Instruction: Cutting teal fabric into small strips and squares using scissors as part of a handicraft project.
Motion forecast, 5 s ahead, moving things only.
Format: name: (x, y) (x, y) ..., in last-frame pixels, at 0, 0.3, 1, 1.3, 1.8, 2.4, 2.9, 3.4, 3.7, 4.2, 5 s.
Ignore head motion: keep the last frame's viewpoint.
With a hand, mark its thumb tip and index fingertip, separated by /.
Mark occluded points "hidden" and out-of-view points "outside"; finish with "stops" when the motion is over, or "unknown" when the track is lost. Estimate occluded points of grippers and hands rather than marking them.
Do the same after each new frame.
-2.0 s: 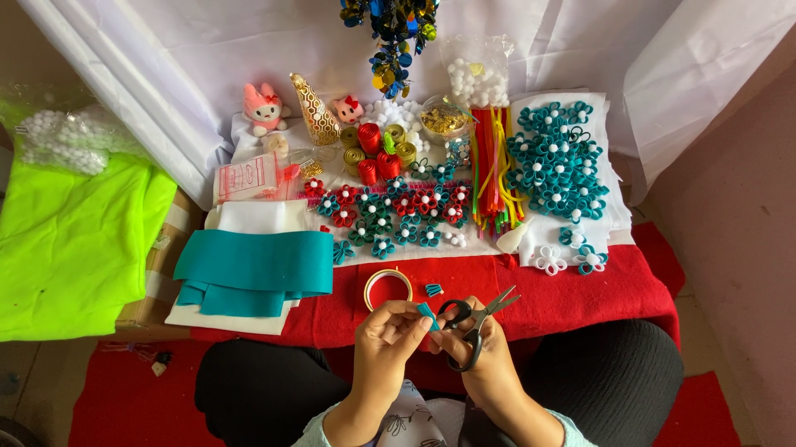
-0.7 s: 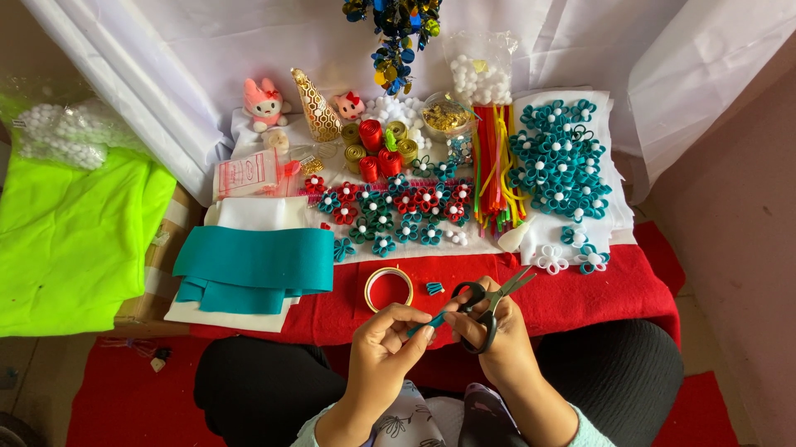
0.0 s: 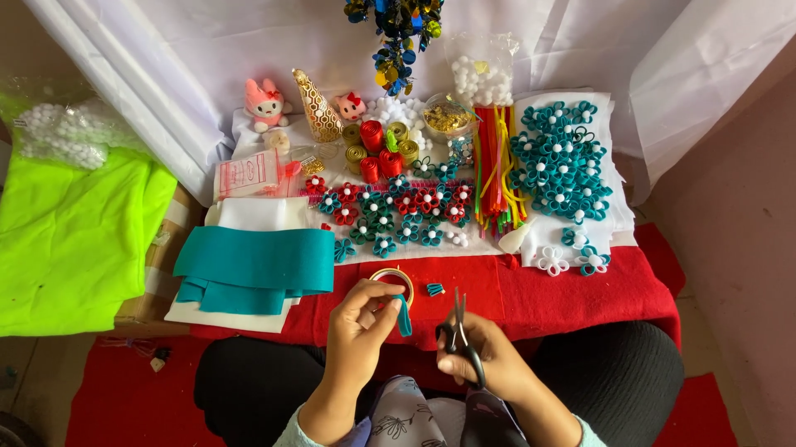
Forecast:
black-handled scissors: (459, 335) (444, 371) (449, 359) (461, 348) (462, 349) (462, 348) (461, 348) (465, 343) (518, 322) (519, 331) (508, 329)
roll of yellow tape: (391, 289) (391, 289) (391, 289) (391, 289) (391, 289) (391, 289) (391, 289) (391, 289) (391, 289) (391, 289) (420, 361)
small teal fabric strip: (404, 317) (402, 302) (421, 312) (432, 318) (436, 319) (439, 318) (440, 317) (440, 307) (442, 277) (425, 267) (425, 267)
left hand: (401, 309)/(402, 293) (389, 306)/(378, 294) (409, 325)/(404, 308) (418, 329)/(413, 315) (419, 333)/(416, 318) (417, 331)/(415, 317) (418, 329)/(417, 319) (418, 317)/(418, 308) (428, 285)/(428, 276) (434, 272)/(422, 237) (421, 415)/(422, 317)
right hand: (441, 366)/(443, 344) (444, 405)/(433, 386) (464, 381)/(433, 389) (485, 370)/(440, 379) (493, 366)/(443, 384) (491, 368)/(444, 383) (486, 367)/(444, 383) (482, 357)/(452, 374) (540, 327)/(497, 340) (527, 329)/(496, 350) (466, 350)/(468, 328)

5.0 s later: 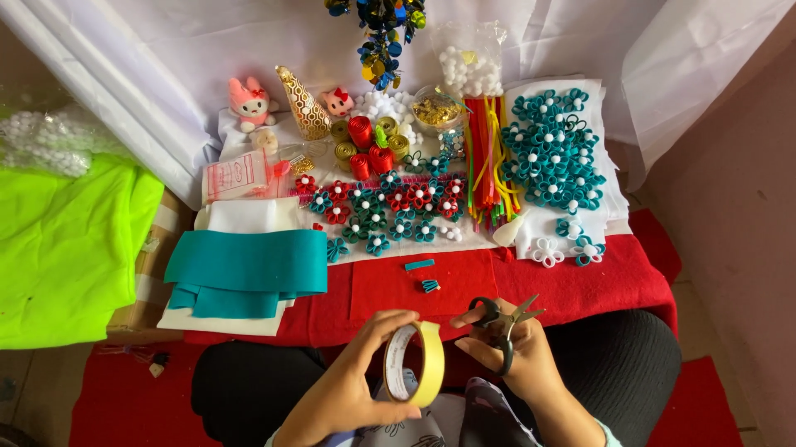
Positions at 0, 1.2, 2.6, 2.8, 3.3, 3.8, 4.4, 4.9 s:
black-handled scissors: (504, 327) (498, 334) (489, 398) (489, 395) (484, 390) stops
roll of yellow tape: (414, 364) (427, 399) (397, 415) stops
left hand: (417, 418)/(415, 318) (432, 446)/(441, 375) outside/(426, 366) outside/(421, 350) outside/(420, 343) stops
right hand: (462, 349)/(463, 327) (458, 348)/(466, 337) outside/(502, 421) outside/(503, 421) (479, 445)/(495, 417) stops

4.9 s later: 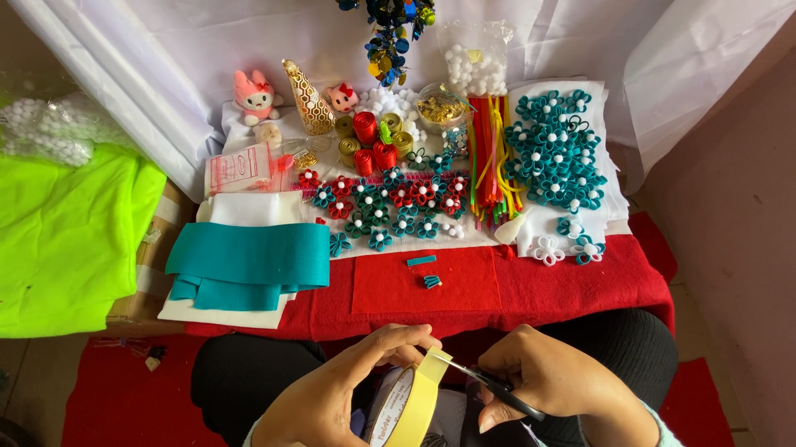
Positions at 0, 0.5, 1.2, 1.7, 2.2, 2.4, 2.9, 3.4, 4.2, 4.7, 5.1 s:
black-handled scissors: (485, 381) (482, 380) (480, 376) (477, 367) (480, 317) (485, 323) (466, 335) (453, 347) stops
roll of yellow tape: (402, 404) (401, 404) (401, 404) (402, 406) (389, 317) (387, 294) (377, 294) stops
small piece of yellow tape: hidden hidden (437, 353) (437, 347) (391, 262) (398, 263) (422, 267) (438, 302) stops
left hand: outside/(426, 335) outside/(425, 335) outside/(426, 335) outside/(423, 325) (401, 350)/(392, 250) (401, 318)/(396, 244) (384, 324)/(396, 265) (388, 366)/(404, 299) stops
right hand: (478, 433)/(496, 408) (478, 430)/(501, 406) (475, 426)/(506, 401) (469, 415)/(498, 385) (480, 363)/(490, 329) (489, 355)/(496, 345) (459, 364)/(459, 345) (439, 375)/(442, 357) (436, 373)/(446, 368) (434, 371)/(449, 366) (431, 362)/(456, 359)

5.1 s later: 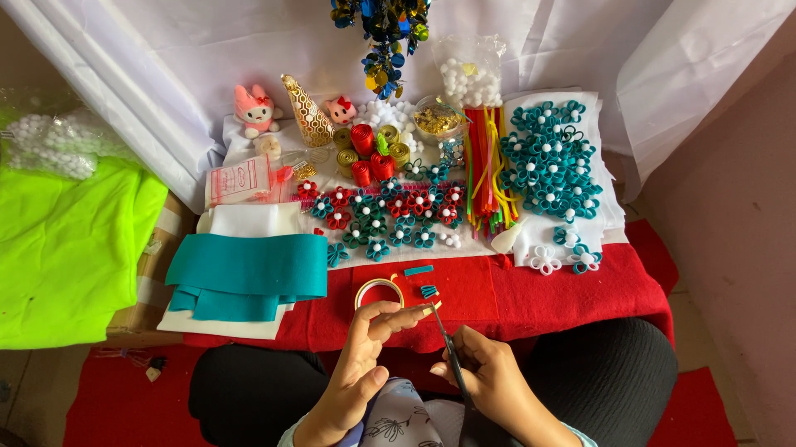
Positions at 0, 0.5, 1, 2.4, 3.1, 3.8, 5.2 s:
black-handled scissors: (451, 351) (452, 332) (479, 288) stops
small piece of yellow tape: (430, 307) (423, 307) (412, 303) (411, 297) hidden hidden hidden
left hand: (390, 372)/(400, 304) (392, 359)/(398, 303) (385, 351)/(389, 304) (404, 361)/(402, 309) (397, 345)/(384, 299) (396, 344)/(382, 299) (405, 351)/(388, 303)
right hand: (431, 370)/(455, 367) (435, 355)/(457, 348) (491, 307)/(497, 281) (425, 303)/(422, 302) (432, 271)/(418, 247) (433, 278)/(417, 251) (441, 277)/(443, 247)

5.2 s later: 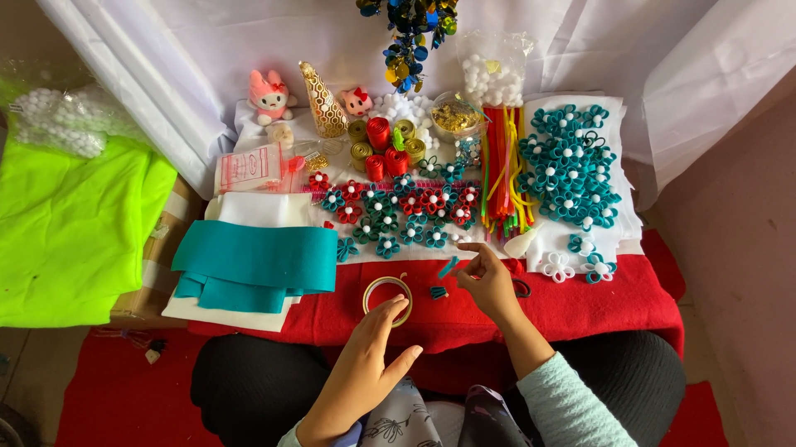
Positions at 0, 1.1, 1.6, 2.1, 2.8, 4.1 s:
small teal fabric strip: (448, 267) (444, 270) (453, 264) (427, 309) (434, 348) (433, 351)
left hand: (418, 351)/(403, 301) (417, 351)/(405, 303) (416, 348)/(404, 303) (410, 331)/(411, 304) (430, 370)/(432, 363) (428, 365)/(428, 350)
right hand: (454, 277)/(458, 246) (456, 276)/(441, 247) (458, 270)/(453, 241) (436, 316)/(432, 274) (444, 346)/(444, 304) (445, 356)/(449, 314)

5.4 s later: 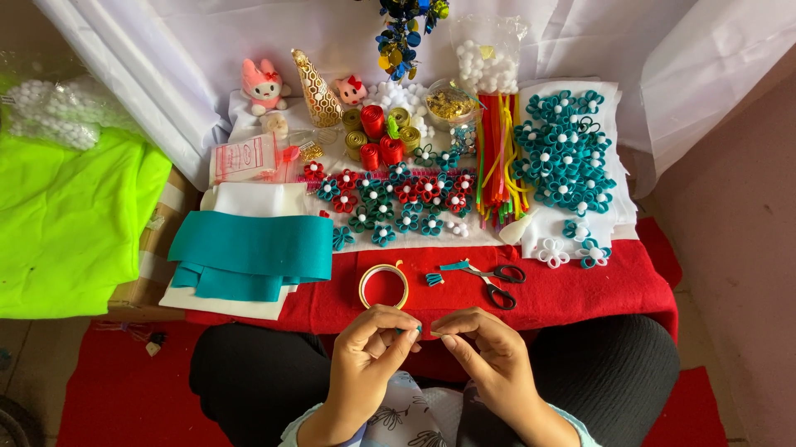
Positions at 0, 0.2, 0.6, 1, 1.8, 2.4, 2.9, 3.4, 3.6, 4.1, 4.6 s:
small teal fabric strip: (418, 330) (422, 330) (416, 330) (417, 331) (415, 331) (428, 341) (431, 347) stops
left hand: (416, 338)/(415, 328) (421, 340)/(420, 330) (420, 343)/(421, 329) (419, 343)/(420, 328) (419, 338)/(414, 328) (424, 352)/(420, 341) (427, 356)/(425, 352) (423, 360)/(425, 352) (424, 360)/(426, 352) (427, 364)/(425, 356) (429, 363)/(430, 357)
right hand: (445, 341)/(440, 338) (442, 339)/(435, 337) (441, 337)/(432, 336) (441, 337)/(432, 336) (437, 347)/(441, 340) (432, 355)/(437, 340) (434, 357)/(439, 344) (431, 362)/(439, 349) stops

